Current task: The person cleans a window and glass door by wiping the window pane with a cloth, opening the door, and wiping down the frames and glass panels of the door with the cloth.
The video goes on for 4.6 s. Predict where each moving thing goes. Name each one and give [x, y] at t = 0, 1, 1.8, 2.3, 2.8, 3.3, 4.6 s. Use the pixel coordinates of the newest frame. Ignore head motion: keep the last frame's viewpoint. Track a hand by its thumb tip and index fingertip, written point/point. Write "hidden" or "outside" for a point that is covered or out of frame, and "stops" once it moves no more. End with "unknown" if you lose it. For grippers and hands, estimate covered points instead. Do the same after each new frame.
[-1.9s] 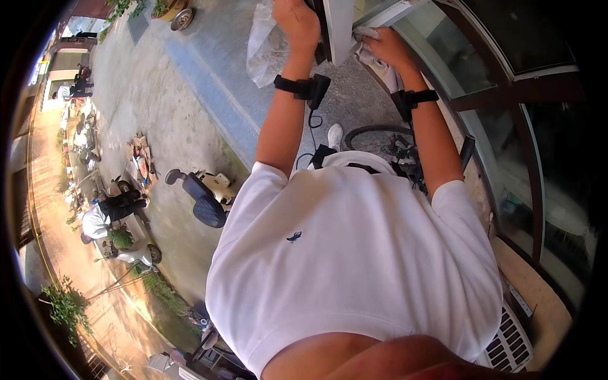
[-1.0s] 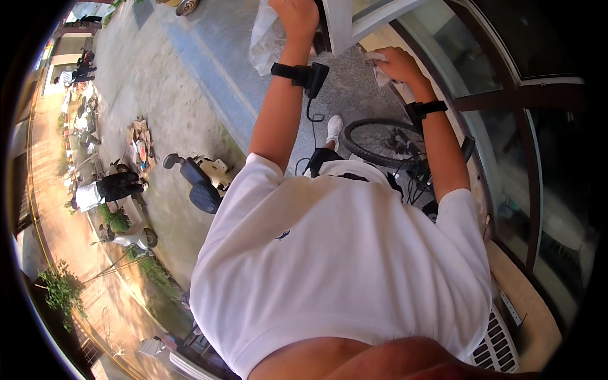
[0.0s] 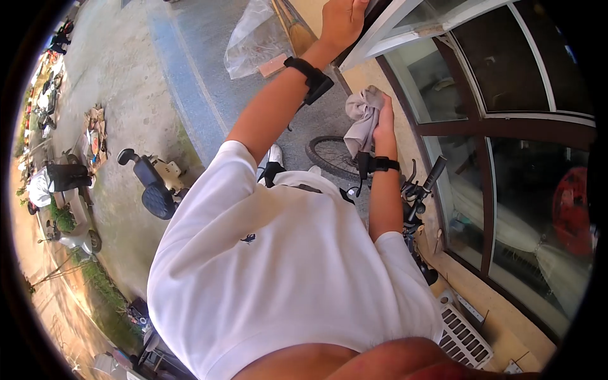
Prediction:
light grey cleaning cloth: [362, 116] [381, 73] [397, 72] [418, 57] [401, 66] [429, 37] [432, 34]
hinged window sash with gold handle: [404, 19] outside outside outside outside outside outside
left hand: outside/[358, 3] [372, 2]/[360, 3] [373, 3]/[360, 4] outside/[358, 6] outside/[357, 6] [364, 1]/[354, 10] [348, 3]/outside
right hand: [381, 92]/[374, 89] [390, 41]/[398, 41] [395, 37]/[405, 40] [423, 32]/[430, 35] [403, 36]/[410, 38] [430, 30]/[435, 31] [429, 30]/[433, 32]

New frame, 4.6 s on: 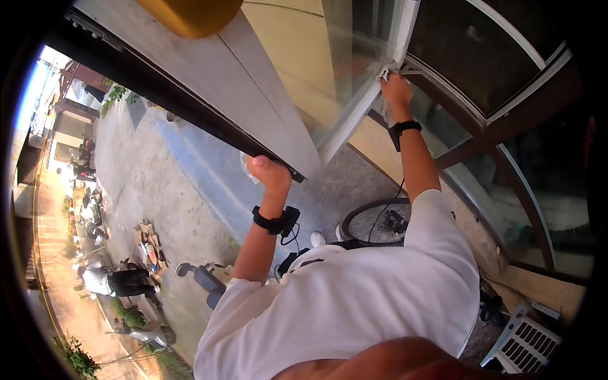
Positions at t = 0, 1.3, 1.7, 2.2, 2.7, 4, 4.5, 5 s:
light grey cleaning cloth: [386, 80] [384, 98] [347, 134] [366, 128] [350, 142] [336, 153] [337, 151] [347, 135]
hinged window sash with gold handle: [295, 66] [303, 105] [300, 105] [307, 127] [315, 143] [314, 136] [317, 124] [313, 115]
left hand: [257, 161]/[261, 134] [256, 157]/[265, 151] [252, 160]/[264, 150] [255, 160]/[266, 148] [256, 161]/[264, 145] [256, 157]/[265, 150] [255, 158]/[266, 156] [252, 157]/[258, 133]
right hand: [381, 79]/[387, 76] [377, 84]/[383, 79] [345, 146]/[346, 135] [357, 112]/[365, 104] [340, 145]/[343, 131] [345, 160]/[332, 145] [348, 162]/[334, 144] [348, 144]/[343, 127]

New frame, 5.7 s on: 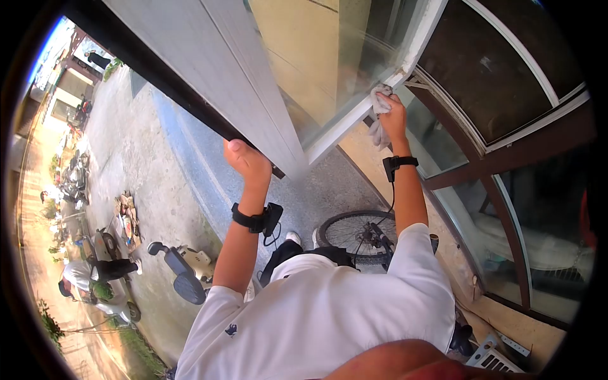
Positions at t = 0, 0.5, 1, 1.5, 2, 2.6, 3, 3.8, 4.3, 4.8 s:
light grey cleaning cloth: [380, 109] [398, 84] [396, 59] [376, 98] [395, 110] [337, 156] [351, 110] [312, 147] [379, 71] [299, 75]
hinged window sash with gold handle: [295, 66] [306, 61] [302, 59] [314, 72] [291, 112] [285, 131] [301, 95] [290, 47] [283, 36] [269, 16]
left hand: [228, 144]/[246, 124] [228, 145]/[248, 130] [235, 143]/[245, 113] [237, 144]/[251, 117] [235, 138]/[251, 125] [238, 134]/[250, 139] [237, 132]/[249, 140] [235, 136]/[247, 143] [239, 135]/[250, 121] [240, 135]/[251, 130]
right hand: [382, 109]/[377, 92] [398, 86]/[400, 73] [421, 44]/[423, 33] [385, 73]/[389, 72] [393, 94]/[398, 86] [332, 142]/[332, 132] [365, 86]/[369, 74] [325, 119]/[317, 103] [392, 52]/[394, 43] [300, 71]/[292, 31]

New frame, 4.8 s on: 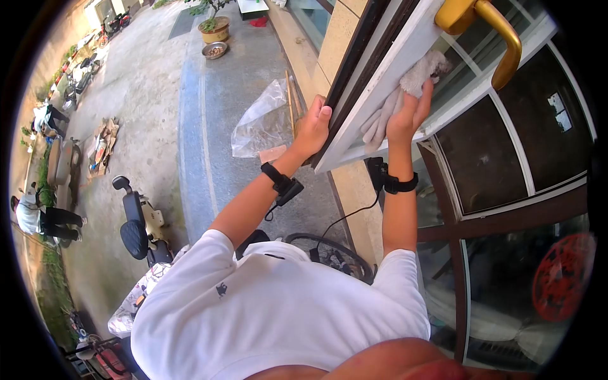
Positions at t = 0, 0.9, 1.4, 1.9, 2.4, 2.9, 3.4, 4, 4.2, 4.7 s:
light grey cleaning cloth: [404, 93] [399, 11] [345, 94] [347, 47] [321, 139] [345, 120] [344, 130] [311, 179] [330, 149] [302, 133]
hinged window sash with gold handle: [418, 57] outside [399, 28] outside [340, 39] stops
left hand: [328, 106]/[327, 109] [321, 88]/[330, 71] [307, 139]/[317, 119] [302, 103]/[302, 95] [306, 166]/[306, 153] [313, 121]/[309, 113] [317, 139]/[312, 133] [289, 185]/[292, 186] [292, 186]/[302, 184] [293, 143]/[306, 127]
right hand: [407, 92]/[414, 70] [367, 22]/[386, 6] [325, 106]/[343, 86] [335, 33]/[354, 14] [308, 139]/[319, 127] [351, 124]/[367, 101] [332, 133]/[343, 115] [315, 181]/[320, 172] [316, 155]/[326, 142] [316, 128]/[332, 121]

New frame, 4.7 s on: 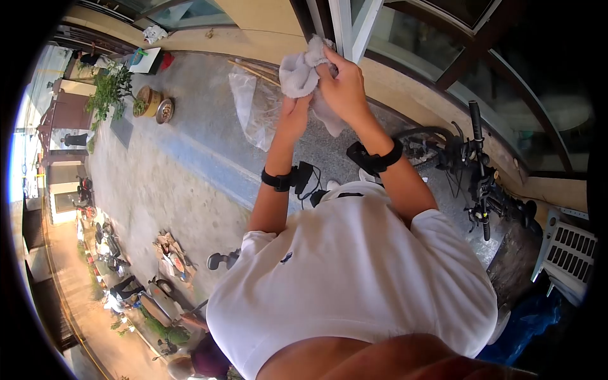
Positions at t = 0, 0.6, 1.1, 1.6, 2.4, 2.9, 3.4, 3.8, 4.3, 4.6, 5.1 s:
light grey cleaning cloth: [309, 78] [298, 45] [298, 38] [297, 66] [346, 90] outside outside [310, 33] [333, 100] [352, 107] [391, 105]
left hand: [310, 91]/[305, 72] [296, 55]/[299, 37] [306, 46]/[310, 26] [300, 68]/[290, 50] [340, 108]/[339, 105] outside outside [318, 54]/[303, 34] [329, 114]/[329, 99] [348, 115]/[345, 108] [391, 124]/[377, 142]
right hand: [318, 63]/[320, 46] [326, 40]/[319, 25] [309, 57]/[312, 24] [319, 95]/[321, 60] [346, 103]/[343, 82] [268, 13]/outside [290, 11]/outside [320, 79]/[320, 66] [346, 134]/[338, 124] [364, 144]/[360, 136] [394, 127]/[401, 106]

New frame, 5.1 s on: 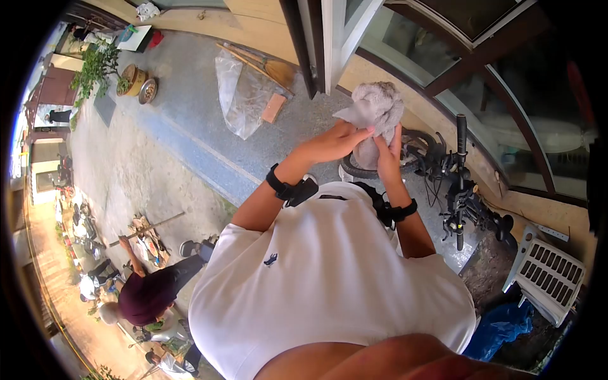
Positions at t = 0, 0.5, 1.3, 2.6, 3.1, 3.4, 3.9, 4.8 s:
light grey cleaning cloth: [374, 112] [385, 72] [365, 25] outside outside outside outside outside
hinged window sash with gold handle: [337, 33] [337, 33] outside outside hidden hidden hidden hidden
left hand: [371, 133]/[355, 148] [388, 114]/[377, 113] [234, 18]/[237, 7] [242, 43]/[215, 41] unknown
right hand: [375, 135]/[385, 114] [397, 94]/[407, 68] [360, 38]/[365, 17] outside unknown

